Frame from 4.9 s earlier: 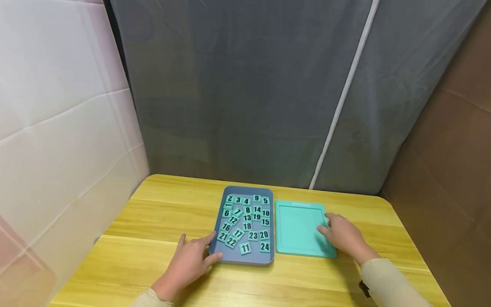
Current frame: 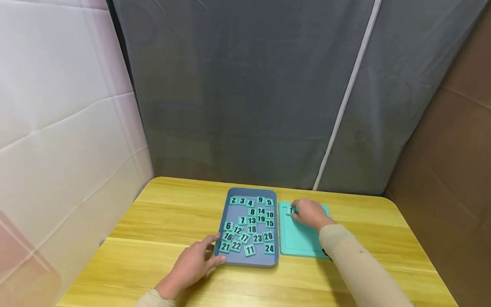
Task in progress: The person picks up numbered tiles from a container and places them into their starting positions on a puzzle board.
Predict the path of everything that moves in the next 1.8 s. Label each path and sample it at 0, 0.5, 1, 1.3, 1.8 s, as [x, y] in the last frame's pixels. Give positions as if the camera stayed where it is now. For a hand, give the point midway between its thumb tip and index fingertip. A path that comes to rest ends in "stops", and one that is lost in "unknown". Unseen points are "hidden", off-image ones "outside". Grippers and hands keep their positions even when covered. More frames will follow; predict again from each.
right hand: [281, 211] [278, 211] [277, 210] [277, 206] [259, 201]

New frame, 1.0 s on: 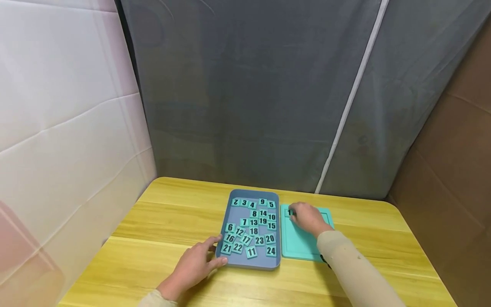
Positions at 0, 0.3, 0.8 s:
right hand: [279, 212] [278, 208] [261, 203]

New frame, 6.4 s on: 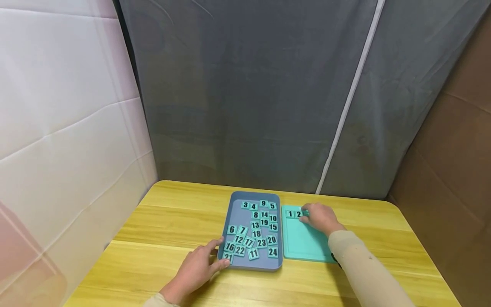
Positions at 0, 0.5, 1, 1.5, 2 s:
right hand: [290, 215] [290, 215] [290, 215] [289, 215] [278, 201]

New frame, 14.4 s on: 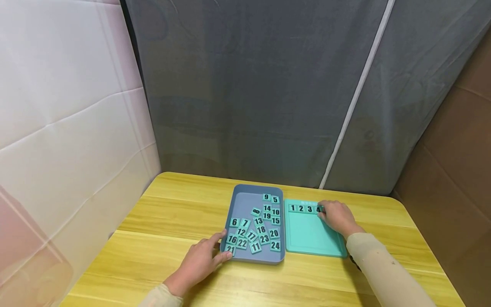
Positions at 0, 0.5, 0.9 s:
right hand: [307, 209] [305, 206] [276, 199]

